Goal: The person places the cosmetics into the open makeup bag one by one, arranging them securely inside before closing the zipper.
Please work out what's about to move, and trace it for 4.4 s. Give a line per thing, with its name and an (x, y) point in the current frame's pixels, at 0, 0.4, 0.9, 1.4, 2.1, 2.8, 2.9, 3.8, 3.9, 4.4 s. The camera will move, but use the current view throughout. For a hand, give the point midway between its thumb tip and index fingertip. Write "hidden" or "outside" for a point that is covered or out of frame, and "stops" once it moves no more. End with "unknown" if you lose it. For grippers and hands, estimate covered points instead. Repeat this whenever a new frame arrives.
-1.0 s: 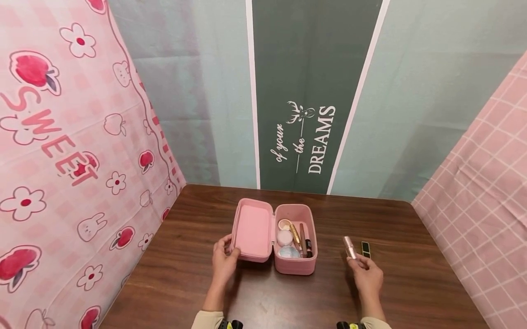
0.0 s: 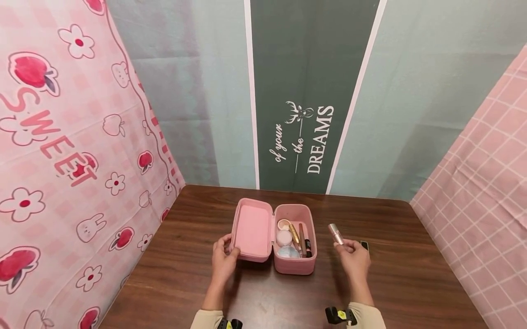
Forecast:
rose-gold metallic cosmetic tube: (336, 235) (329, 229) (321, 224) (311, 220) (307, 220) (301, 224) (301, 224) (302, 229) stops
right hand: (347, 246) (341, 240) (333, 232) (322, 229) (315, 228) (309, 228) (308, 228) (311, 232) (312, 241) (314, 241)

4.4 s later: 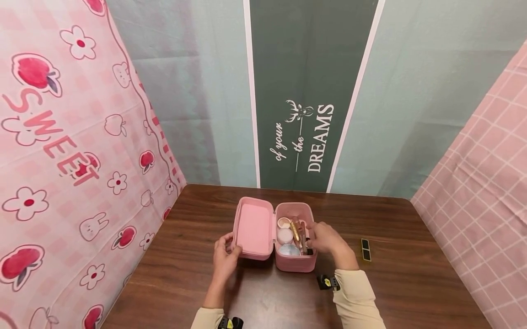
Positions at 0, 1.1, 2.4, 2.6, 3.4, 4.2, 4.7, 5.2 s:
right hand: (314, 239) (340, 251) (365, 256) (372, 255) (376, 256) (373, 259) (372, 259) (377, 252)

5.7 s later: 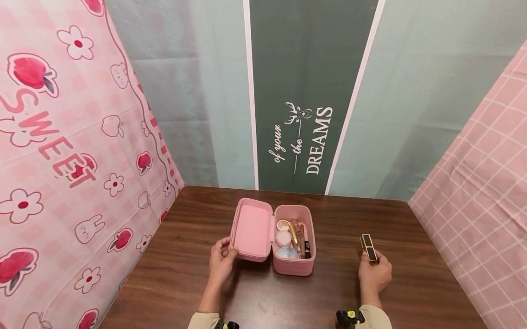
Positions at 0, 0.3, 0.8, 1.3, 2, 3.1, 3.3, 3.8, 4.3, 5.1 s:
black and gold square lipstick: (369, 248) (363, 246) (348, 243) (336, 240) (323, 231) (309, 224) (304, 227) (304, 223) (306, 219) (304, 226)
right hand: (379, 256) (375, 256) (359, 251) (347, 248) (334, 240) (318, 235) (316, 237) (314, 233) (314, 226) (313, 224)

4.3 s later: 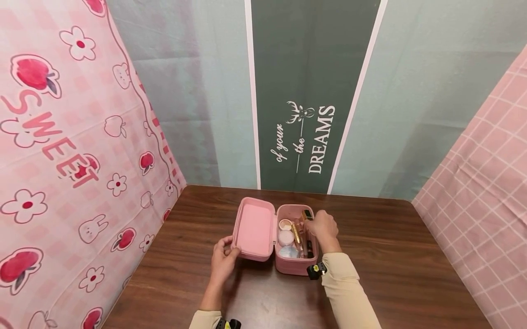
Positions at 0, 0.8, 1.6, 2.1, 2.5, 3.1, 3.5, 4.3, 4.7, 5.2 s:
pink makeup case: (278, 237) (278, 238) (277, 237) (277, 237) (277, 236) (279, 235) (281, 234) (286, 234) (290, 234) (293, 232)
left hand: (240, 246) (241, 246) (244, 248) (245, 248) (244, 249) (246, 245) (248, 239) (258, 231) (268, 231) (289, 234)
right hand: (316, 226) (316, 224) (321, 242) (317, 258) (324, 259) stops

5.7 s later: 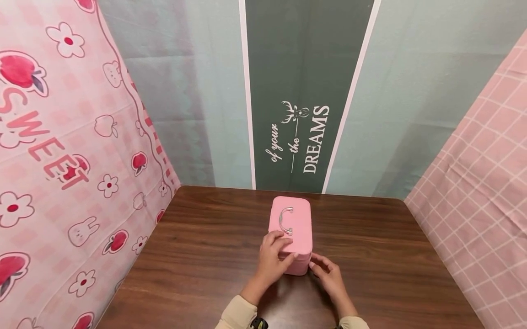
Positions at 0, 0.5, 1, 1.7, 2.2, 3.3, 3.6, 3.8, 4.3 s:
left hand: (300, 251) (300, 253) (298, 252) (267, 247) (274, 243) (265, 252) (266, 256) stops
right hand: (317, 263) (316, 262) (316, 263) (319, 233) (303, 238) (288, 238) (285, 238) (286, 239) (289, 232)

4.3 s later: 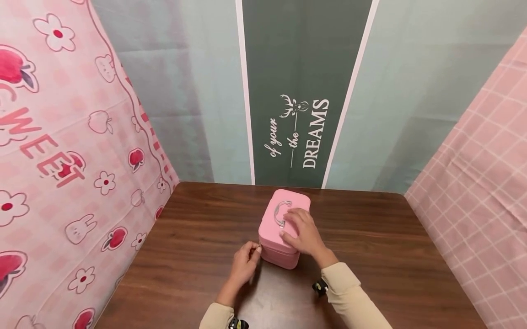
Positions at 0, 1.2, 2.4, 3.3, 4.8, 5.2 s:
right hand: (288, 228) (282, 222) (285, 219) (286, 219) (304, 216) (305, 218)

